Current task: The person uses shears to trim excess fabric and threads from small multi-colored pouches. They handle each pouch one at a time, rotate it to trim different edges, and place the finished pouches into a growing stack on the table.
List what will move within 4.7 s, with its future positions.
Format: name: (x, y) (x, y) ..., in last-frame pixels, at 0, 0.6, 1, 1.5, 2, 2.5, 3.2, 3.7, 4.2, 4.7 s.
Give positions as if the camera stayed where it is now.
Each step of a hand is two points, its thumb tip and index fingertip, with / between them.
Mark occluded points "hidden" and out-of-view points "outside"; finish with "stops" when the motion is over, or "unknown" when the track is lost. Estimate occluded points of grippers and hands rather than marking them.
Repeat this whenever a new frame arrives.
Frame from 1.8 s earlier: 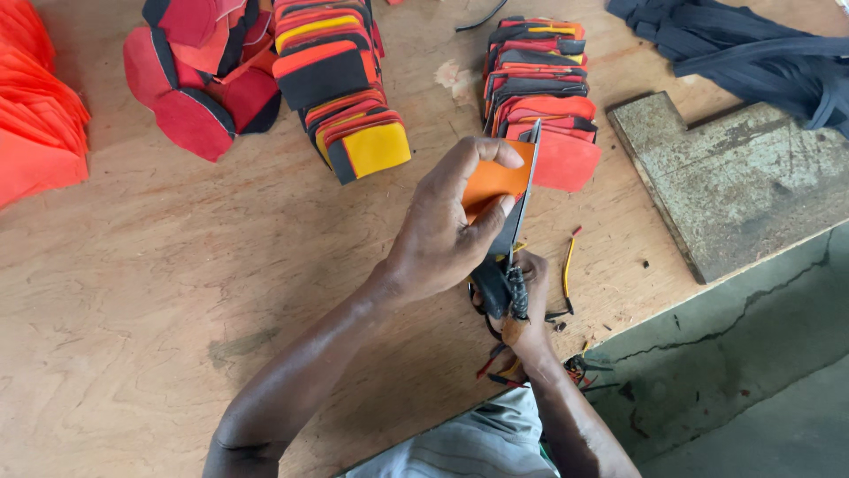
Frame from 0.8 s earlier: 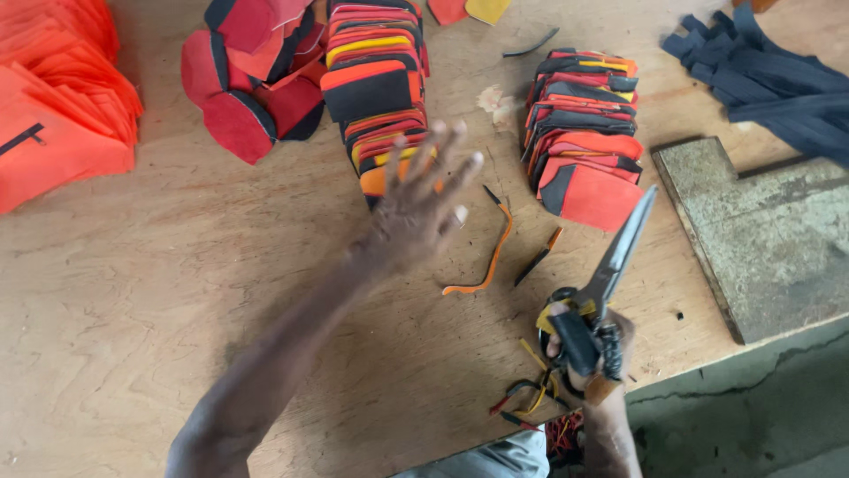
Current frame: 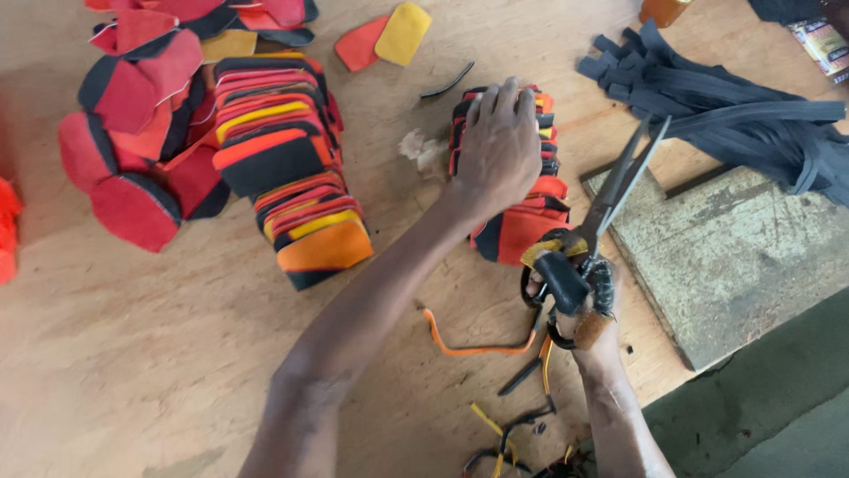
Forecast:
large metal shears: (584, 239) (579, 216) (537, 310) (573, 348) (571, 363) (587, 390) (519, 345) (485, 326) (500, 336) (519, 343)
red pouch with black end: (512, 238) (502, 250) (465, 334) (480, 344) (494, 344) (478, 330) (445, 271) (419, 253) (403, 256) (452, 271)
stack of multi-colored pouches: (511, 166) (505, 175) (479, 274) (466, 373) stops
left hand: (531, 128)/(526, 86) (553, 109)/(527, 103) (545, 209)/(520, 218) (490, 270)/(493, 260) (464, 367)/(475, 320) (446, 327)/(454, 312) (413, 299)/(414, 269) (445, 280)/(443, 255) (423, 279)/(403, 235) (453, 305)/(453, 260)
right hand: (552, 261)/(543, 263) (546, 246)/(539, 248) (526, 332)/(496, 327) (531, 366)/(521, 358) (532, 378)/(536, 360) (540, 416)/(538, 402) (479, 375)/(474, 348) (451, 367)/(469, 359) (465, 360)/(469, 374) (480, 383)/(487, 356)

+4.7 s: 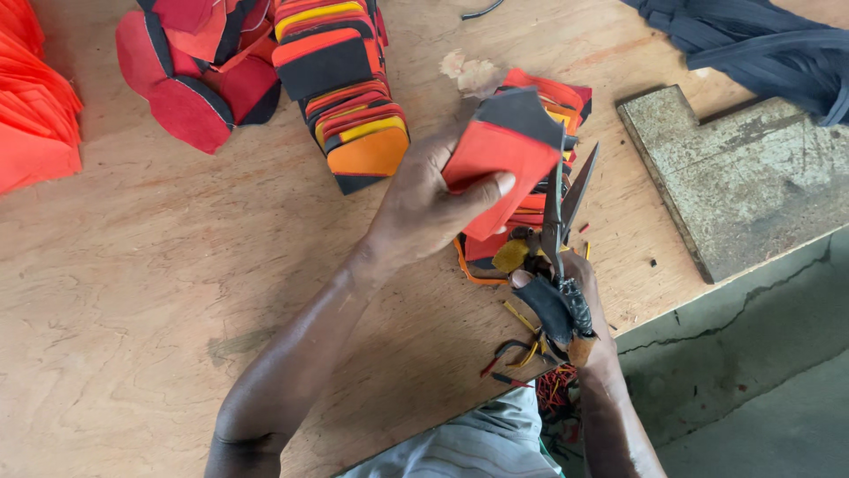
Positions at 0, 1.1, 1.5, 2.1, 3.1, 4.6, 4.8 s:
large metal shears: (552, 246) (514, 223) (516, 222) (515, 223) (534, 213) stops
red pouch with black end: (501, 159) (470, 127) (471, 129) (475, 131) (489, 148) (482, 150) (481, 146)
left hand: (506, 181)/(507, 141) (485, 145)/(486, 123) (488, 149)/(488, 130) (483, 147)/(487, 124) (501, 164)/(505, 145) (515, 166)/(510, 148) (516, 164)/(508, 141)
right hand: (514, 279)/(519, 261) (485, 263)/(485, 240) (483, 249)/(482, 242) (489, 240)/(484, 242) (496, 227)/(495, 230) (498, 221)/(493, 232) (499, 217)/(493, 234)

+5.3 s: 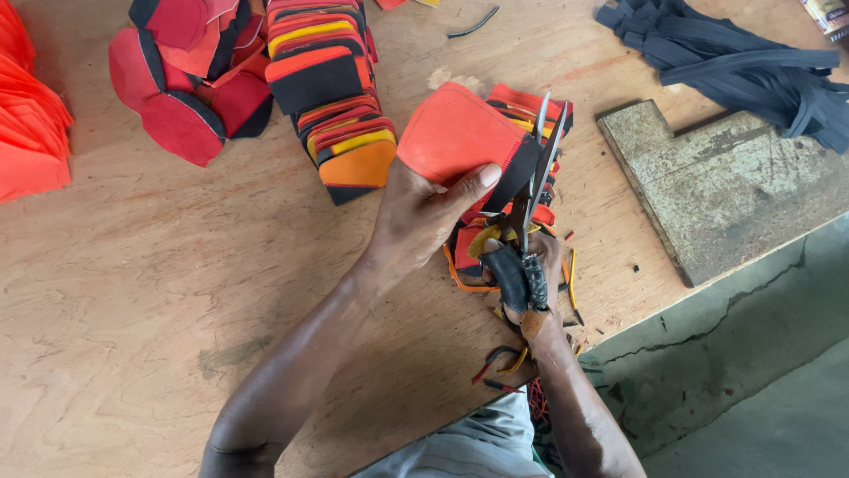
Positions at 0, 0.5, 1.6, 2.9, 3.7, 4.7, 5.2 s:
large metal shears: (521, 223) (512, 237) (498, 252) (513, 235) (518, 240) (514, 257) (522, 249)
red pouch with black end: (467, 146) (462, 137) (456, 140) (488, 119) (490, 154) (489, 173) (499, 180)
left hand: (495, 169)/(488, 145) (483, 167)/(477, 117) (500, 179)/(482, 141) (515, 172)/(504, 114) (506, 178)/(499, 134) (505, 178)/(499, 145) (513, 184)/(507, 156)
right hand: (486, 238)/(491, 245) (483, 259)/(489, 273) (460, 264)/(464, 277) (479, 250)/(484, 273) (477, 253)/(482, 268) (490, 278)/(506, 264) (483, 254)/(486, 261)

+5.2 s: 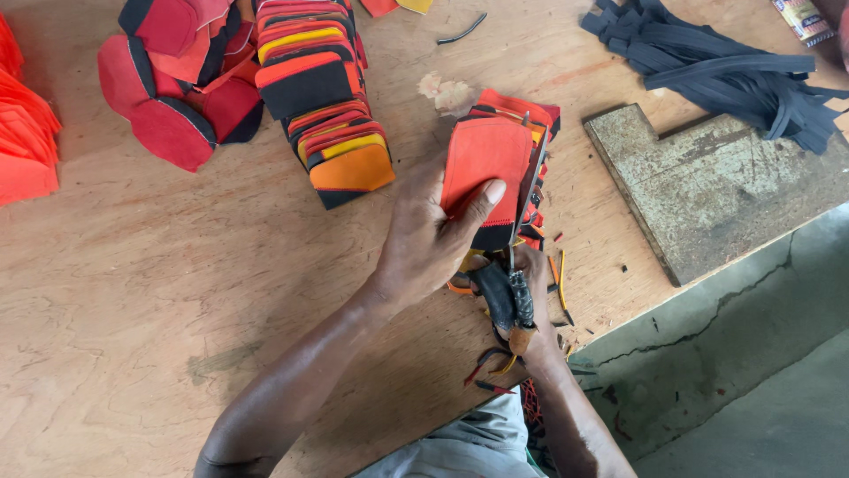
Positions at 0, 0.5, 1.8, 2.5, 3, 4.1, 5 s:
large metal shears: (511, 250) (509, 255) (530, 240) (525, 239) (527, 237) (519, 246) (512, 253)
red pouch with black end: (486, 181) (485, 183) (496, 215) (489, 208) (491, 204) (468, 202) (457, 204)
left hand: (498, 184)/(493, 157) (497, 187)/(494, 161) (510, 196)/(519, 180) (510, 196)/(512, 173) (513, 199)/(519, 175) (495, 204)/(500, 183) (480, 212)/(483, 166)
right hand: (472, 255)/(475, 262) (474, 283)/(516, 257) (488, 250)/(495, 235) (487, 259)/(494, 242) (490, 261)/(507, 243) (483, 283)/(489, 264) (486, 286)/(508, 293)

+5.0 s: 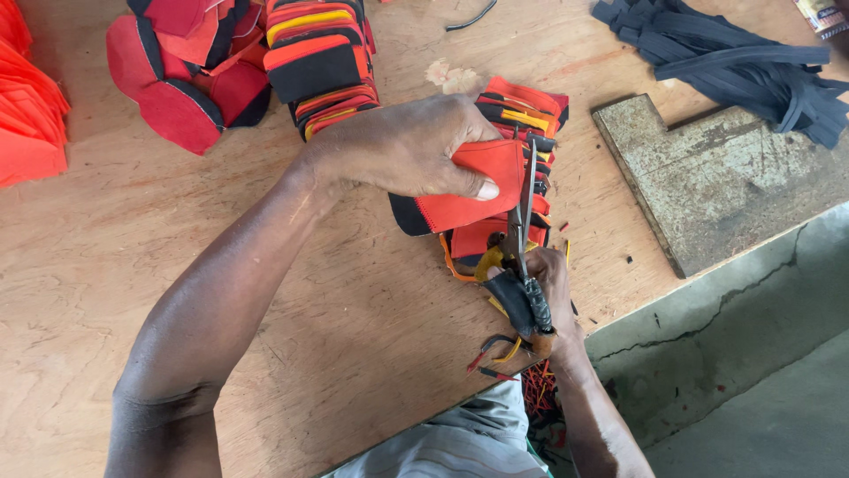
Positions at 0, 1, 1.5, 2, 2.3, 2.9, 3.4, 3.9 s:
large metal shears: (517, 242) (511, 255) (516, 272) (525, 247) (510, 242) (505, 231) (504, 235) (508, 239)
red pouch with black end: (464, 190) (463, 212) (468, 222) (500, 171) (489, 115) (484, 108) (490, 107) (496, 108)
left hand: (487, 198)/(491, 152) (500, 198)/(458, 178) (513, 213)/(491, 198) (491, 170)/(484, 143) (475, 149)/(454, 91) (494, 155)/(488, 104) (493, 160)/(489, 109) (505, 159)/(502, 104)
right hand: (490, 274)/(513, 282) (484, 278)/(510, 281) (491, 285)/(523, 295) (492, 272)/(494, 284) (479, 269)/(484, 276) (474, 260)/(488, 246) (477, 263)/(508, 255) (480, 271)/(514, 256)

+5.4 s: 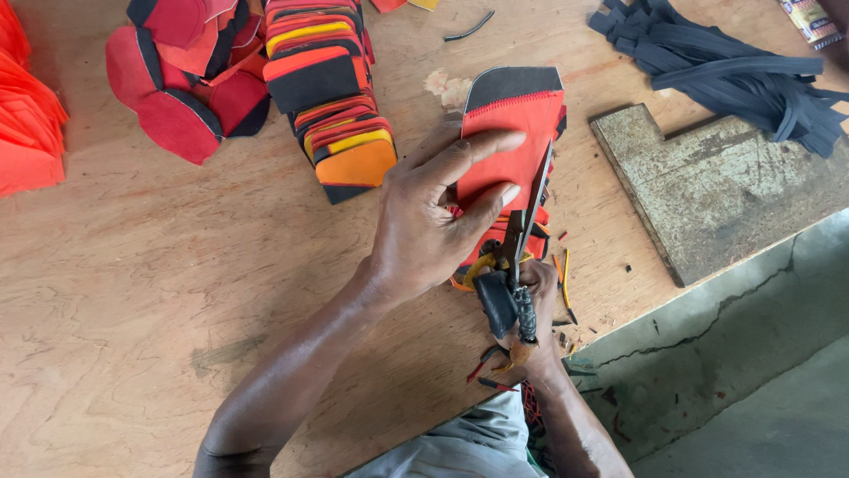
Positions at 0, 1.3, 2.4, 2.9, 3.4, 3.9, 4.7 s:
large metal shears: (513, 252) (525, 244) (511, 261) (527, 252) (535, 253) (535, 243) (568, 261)
red pouch with black end: (509, 137) (522, 154) (496, 175) (512, 194) (520, 206) (511, 196) (350, 174)
left hand: (511, 189)/(514, 136) (524, 208)/(530, 149) (511, 188)/(510, 140) (525, 210)/(532, 153) (528, 221)/(541, 170) (523, 209)/(533, 159) (408, 184)/(423, 149)
right hand: (482, 273)/(494, 283) (495, 256)/(522, 254) (479, 272)/(488, 278) (491, 270)/(523, 252) (494, 280)/(525, 261) (531, 251)/(508, 263) (536, 274)/(534, 274)

